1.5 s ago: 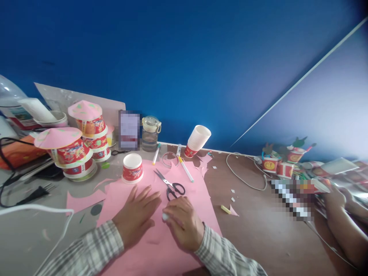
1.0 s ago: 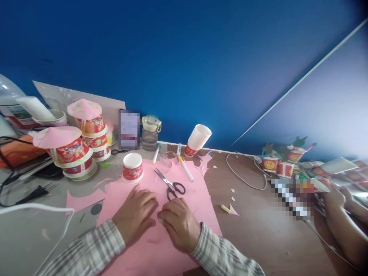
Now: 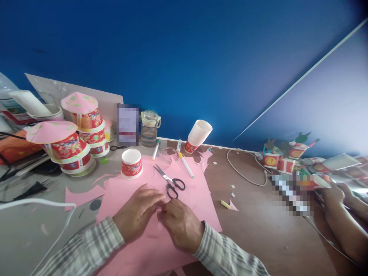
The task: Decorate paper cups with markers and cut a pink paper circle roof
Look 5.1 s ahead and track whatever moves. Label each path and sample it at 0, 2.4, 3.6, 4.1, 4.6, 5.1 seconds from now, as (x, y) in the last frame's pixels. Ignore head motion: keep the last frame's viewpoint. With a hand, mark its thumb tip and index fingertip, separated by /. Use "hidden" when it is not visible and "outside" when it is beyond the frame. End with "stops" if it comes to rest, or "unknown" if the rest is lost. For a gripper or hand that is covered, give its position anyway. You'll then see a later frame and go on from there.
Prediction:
white glue stick: hidden (162, 207) (174, 232) (173, 228) (173, 224) (172, 221)
left hand: (157, 207)/(165, 198) (156, 210)/(167, 204) (155, 209)/(165, 205) (158, 208)/(166, 205) (156, 209)/(165, 209) (154, 209)/(164, 210)
right hand: (164, 219)/(158, 221) (166, 218)/(161, 221) (174, 229)/(166, 232) (170, 222)/(163, 225) (168, 211)/(160, 214) (174, 222)/(167, 221)

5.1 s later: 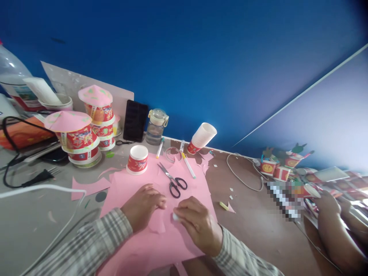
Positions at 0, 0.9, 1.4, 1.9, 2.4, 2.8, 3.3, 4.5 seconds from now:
white glue stick: (176, 217) (167, 214) (171, 235) (169, 226) (167, 217) (176, 211) (191, 202) (181, 182)
pink paper circle roof: (160, 219) (159, 220) (160, 220) (158, 221) (158, 221) (159, 221) hidden (162, 205)
right hand: (178, 219)/(171, 217) (171, 214)/(164, 216) (173, 232)/(166, 234) (167, 218)/(160, 221) (169, 215)/(164, 218) (170, 220)/(163, 223) (196, 201)/(189, 195) (186, 182)/(180, 179)

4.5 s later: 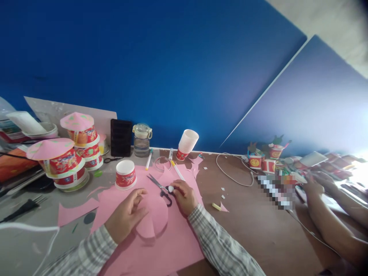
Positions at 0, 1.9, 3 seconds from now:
pink paper circle roof: (152, 215) (157, 201) (157, 205)
left hand: (148, 210)/(147, 194) (155, 211)/(152, 214) (156, 213)/(156, 201)
right hand: (176, 189)/(169, 187) (169, 197)/(168, 206) (163, 203)/(165, 210)

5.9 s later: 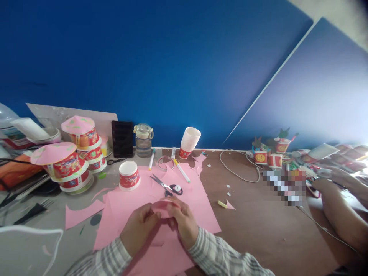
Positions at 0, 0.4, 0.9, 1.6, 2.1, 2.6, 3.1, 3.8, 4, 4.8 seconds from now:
pink paper circle roof: (165, 208) (164, 207) (163, 205) (162, 207) (162, 215) (163, 218) (164, 220) (166, 221) (166, 220) (164, 216)
right hand: (168, 203)/(160, 205) (172, 201)/(162, 199) (171, 209)/(162, 203) (168, 211)/(161, 204) (171, 219)/(160, 208) (168, 219)/(159, 215) (168, 221)/(159, 209) (168, 216)/(160, 213) (171, 217)/(161, 214) (166, 212)/(166, 198)

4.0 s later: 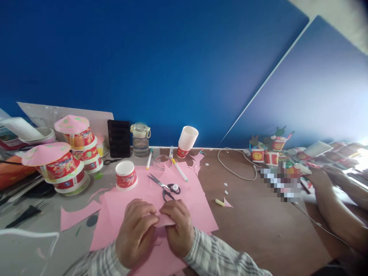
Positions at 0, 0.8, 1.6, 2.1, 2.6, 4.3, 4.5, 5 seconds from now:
pink paper circle roof: (164, 219) (162, 215) (162, 213) (161, 213) (161, 215) (159, 218) (156, 215) (161, 203)
left hand: (153, 223)/(160, 222) (153, 211)/(152, 219) (153, 209)/(146, 223) (154, 209)/(146, 221) (152, 208)/(145, 222) (153, 212)/(157, 214) (149, 213)/(155, 211) (146, 208)/(150, 202)
right hand: (168, 216)/(159, 214) (163, 211)/(164, 197) (166, 210)/(165, 196) (167, 210)/(165, 196) (164, 211)/(165, 197) (161, 217)/(159, 204) (162, 218)/(161, 202) (168, 204)/(168, 191)

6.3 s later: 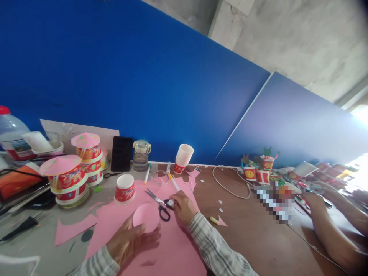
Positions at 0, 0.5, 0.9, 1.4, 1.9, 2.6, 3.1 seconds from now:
white glue stick: (171, 203) (167, 201) (160, 205) (151, 210) (150, 211) (152, 207) (151, 207)
pink paper circle roof: (146, 218) (147, 216) (146, 217) (146, 227) (146, 227) (149, 222) (148, 224)
left hand: (146, 227)/(150, 210) (137, 212)/(152, 210) (131, 204)/(153, 208) (144, 214)/(151, 204) (146, 217)/(151, 205) stops

